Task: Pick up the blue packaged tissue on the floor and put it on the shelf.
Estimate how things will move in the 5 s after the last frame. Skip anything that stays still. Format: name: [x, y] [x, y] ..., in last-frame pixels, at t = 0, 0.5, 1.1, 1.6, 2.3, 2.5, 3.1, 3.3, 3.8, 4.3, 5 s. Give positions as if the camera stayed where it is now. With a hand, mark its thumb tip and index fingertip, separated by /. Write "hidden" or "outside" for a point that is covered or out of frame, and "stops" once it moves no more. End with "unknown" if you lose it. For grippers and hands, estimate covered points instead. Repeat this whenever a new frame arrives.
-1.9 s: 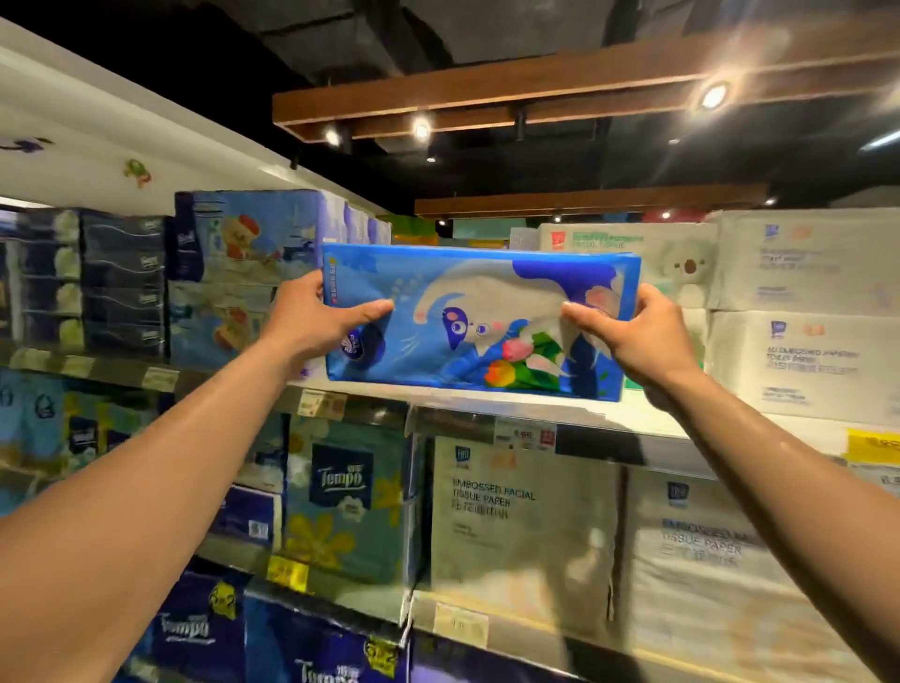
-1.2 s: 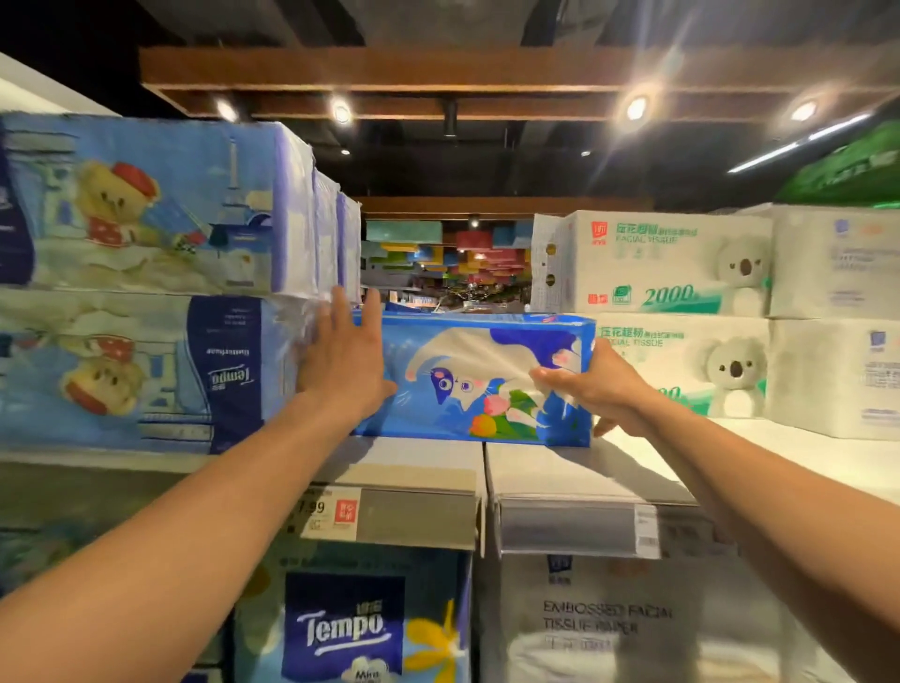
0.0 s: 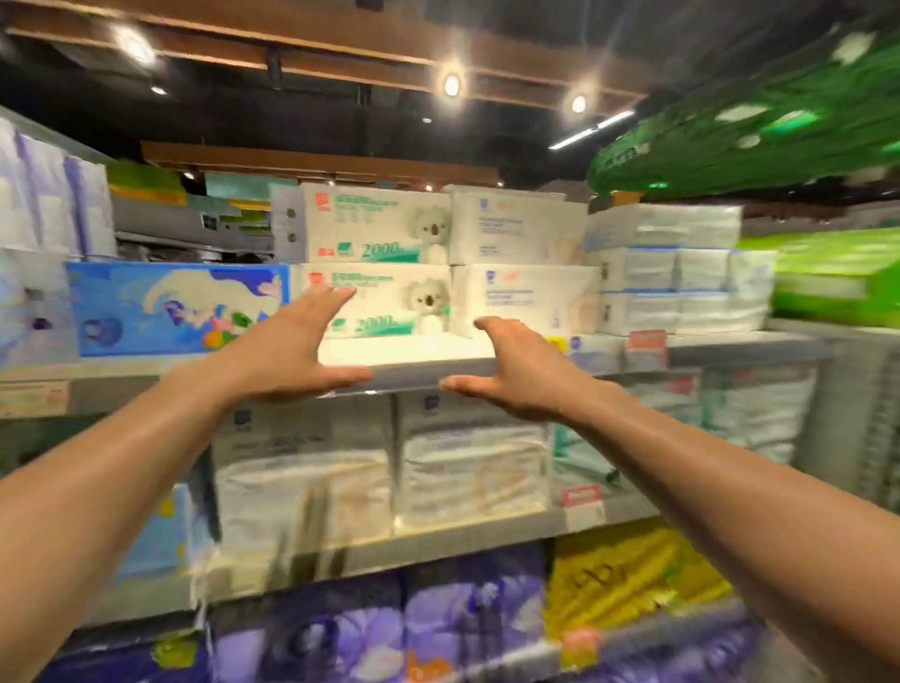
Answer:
left hand: [373, 378]/[352, 288] outside outside unknown
right hand: [443, 380]/[476, 324] outside unknown

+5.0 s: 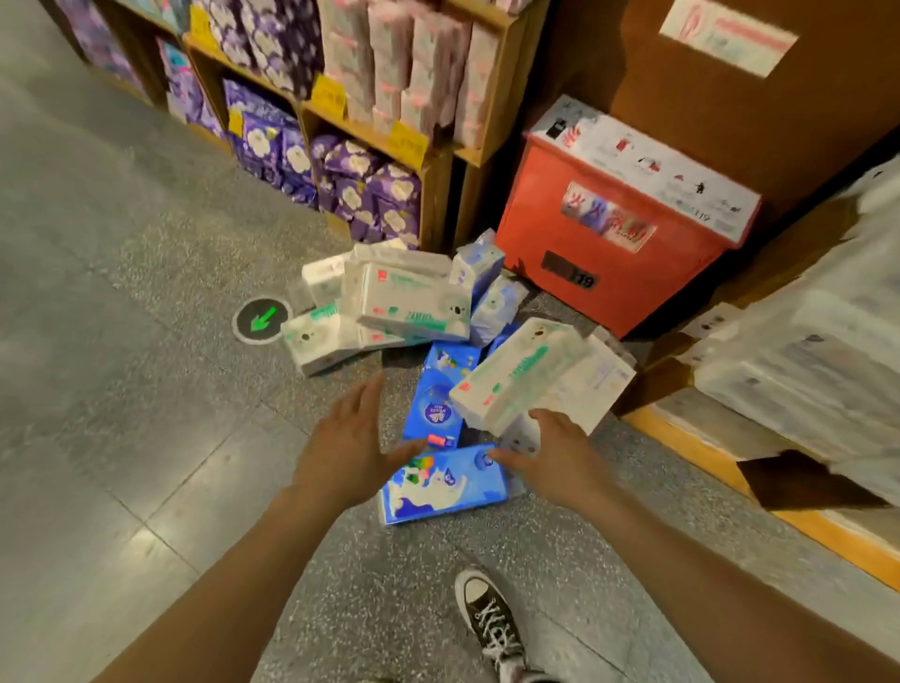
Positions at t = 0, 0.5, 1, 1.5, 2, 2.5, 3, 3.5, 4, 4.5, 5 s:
blue tissue pack with cat print: [443, 484] [442, 484] [443, 485] [365, 464] outside hidden hidden hidden hidden hidden hidden
left hand: [422, 441]/[376, 372] [417, 478]/[386, 446] [406, 485]/[399, 498] [300, 474]/[284, 488] outside unknown
right hand: [489, 452]/[531, 413] [472, 481]/[489, 463] [464, 478]/[478, 468] [402, 451]/[425, 429] outside unknown

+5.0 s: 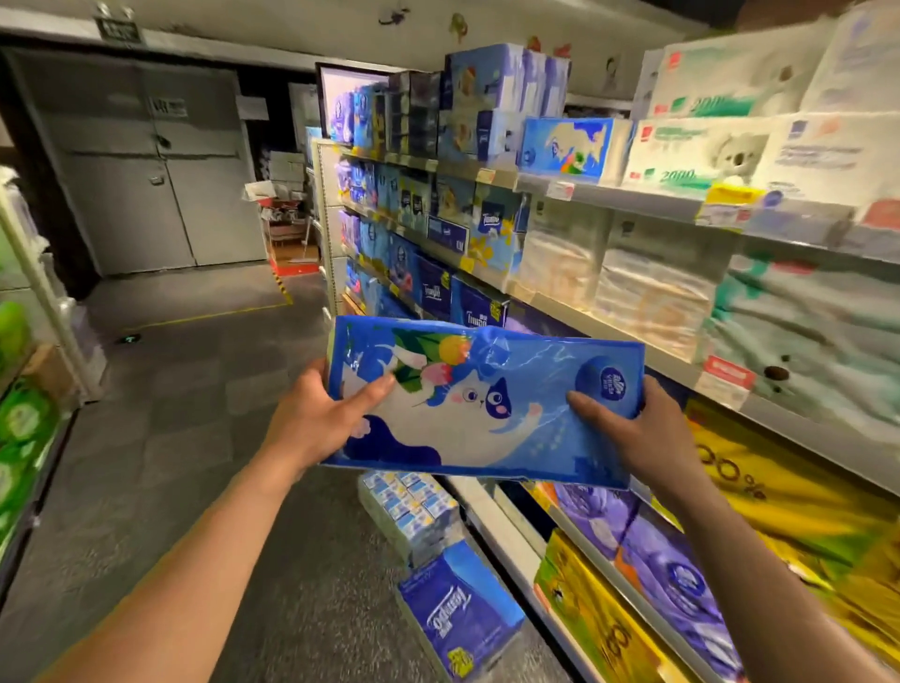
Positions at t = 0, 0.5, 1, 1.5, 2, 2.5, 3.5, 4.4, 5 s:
blue tissue pack with cat print: [485, 401] [437, 242] [477, 157] [535, 89] [555, 80] [560, 89] [537, 95] hidden hidden
left hand: [393, 377]/[370, 379] [397, 238]/[388, 225] [447, 156]/[446, 153] [504, 97]/[502, 89] [546, 87]/[543, 77] [550, 99]/[543, 63] [571, 178]/[605, 148] unknown
right hand: [566, 396]/[595, 384] [499, 263]/[521, 258] [523, 177]/[561, 163] [570, 93]/[605, 71] [595, 80]/[625, 61] [602, 88]/[624, 75] [579, 195]/[628, 171] unknown

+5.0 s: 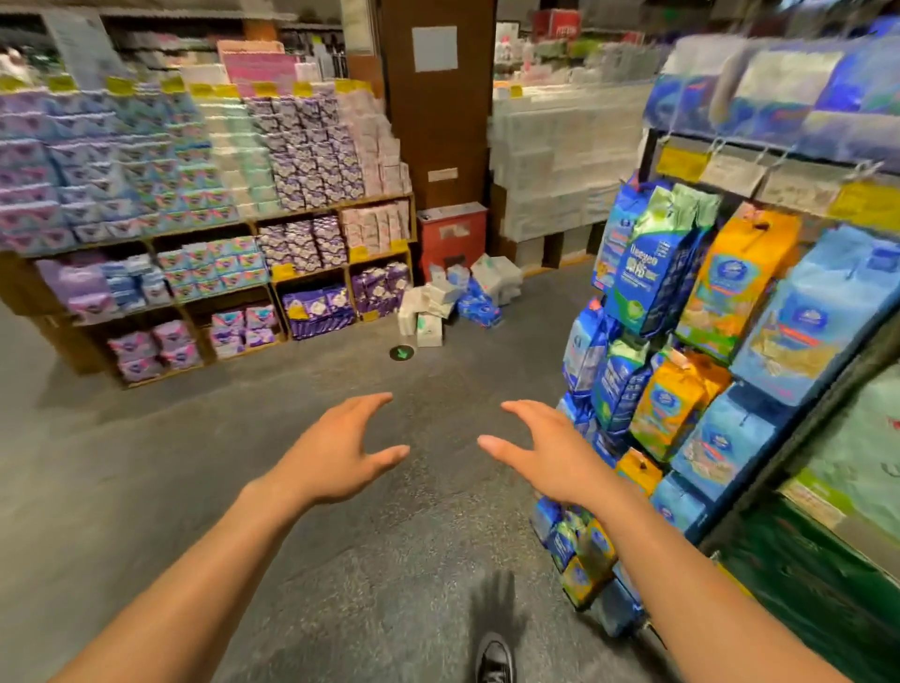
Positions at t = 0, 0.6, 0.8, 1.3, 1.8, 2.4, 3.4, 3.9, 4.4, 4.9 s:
blue Vinda tissue pack with round logo: [480, 310] [480, 310] [480, 310] [480, 310] [480, 310] [480, 310] [478, 312] [487, 309] [488, 247] [486, 194]
left hand: [411, 447]/[393, 389] [420, 276]/[406, 262] [415, 255]/[407, 242] [449, 216]/[447, 209] [466, 201]/[462, 200] [475, 246]/[472, 244] [476, 304]/[464, 296] [482, 294]/[471, 303] [476, 236]/[467, 246] [472, 187]/[465, 190]
right hand: [480, 439]/[500, 401] [458, 277]/[474, 271] [449, 261]/[465, 260] [472, 214]/[484, 220] [487, 198]/[497, 205] [491, 238]/[499, 242] [486, 312]/[499, 321] [499, 306]/[504, 312] [502, 237]/[512, 245] [503, 185]/[508, 190]

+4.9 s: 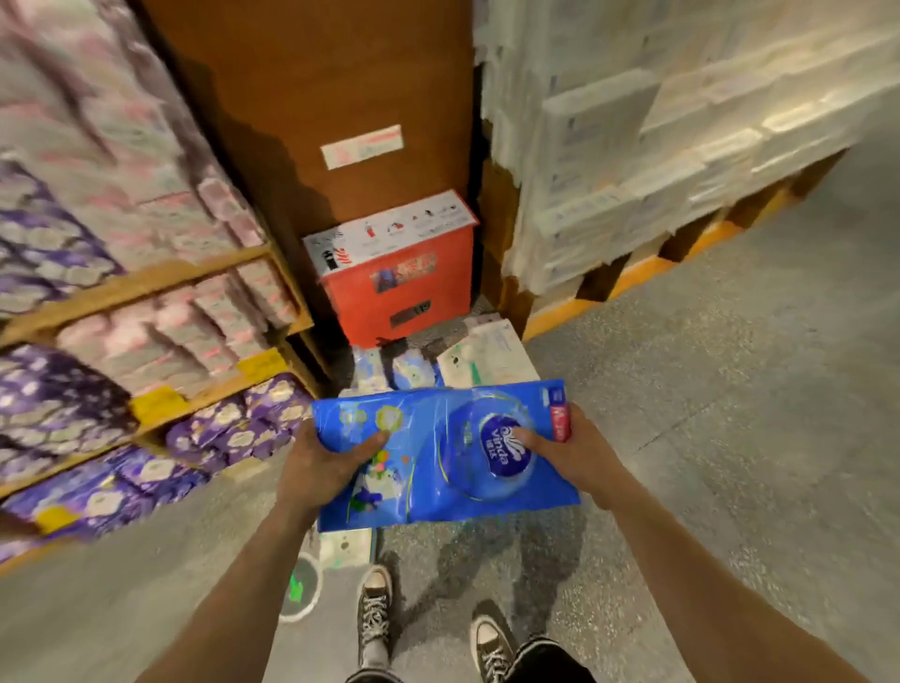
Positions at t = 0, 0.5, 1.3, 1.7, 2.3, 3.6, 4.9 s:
blue Vinda tissue pack with round logo: [444, 453] outside hidden hidden hidden hidden hidden
left hand: [385, 440]/[361, 436] outside unknown
right hand: [513, 432]/[532, 410] [259, 652]/[282, 561] unknown

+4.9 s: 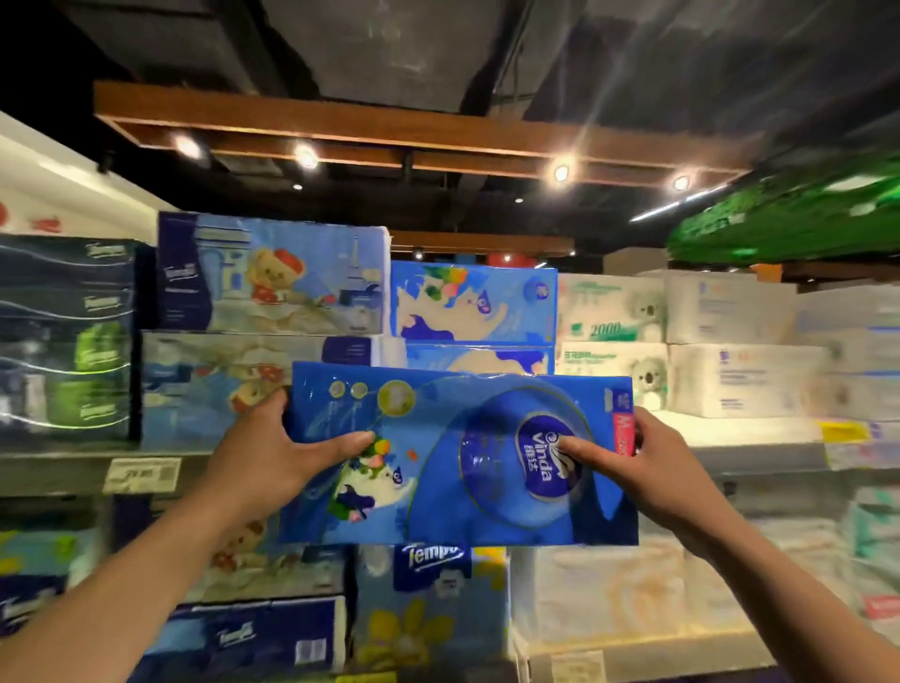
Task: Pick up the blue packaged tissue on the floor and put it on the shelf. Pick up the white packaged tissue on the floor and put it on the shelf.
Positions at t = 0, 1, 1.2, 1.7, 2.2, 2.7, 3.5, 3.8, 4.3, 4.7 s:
blue Vinda tissue pack with round logo: [461, 455] [473, 396] [472, 395] [472, 389] [472, 389] hidden hidden hidden hidden hidden
left hand: [371, 439]/[335, 410] [441, 391]/[421, 339] [458, 396]/[431, 349] [570, 453]/[528, 395] outside unknown
right hand: [565, 448]/[586, 435] [526, 388]/[548, 362] [526, 387]/[551, 367] [641, 465]/[656, 419] outside unknown

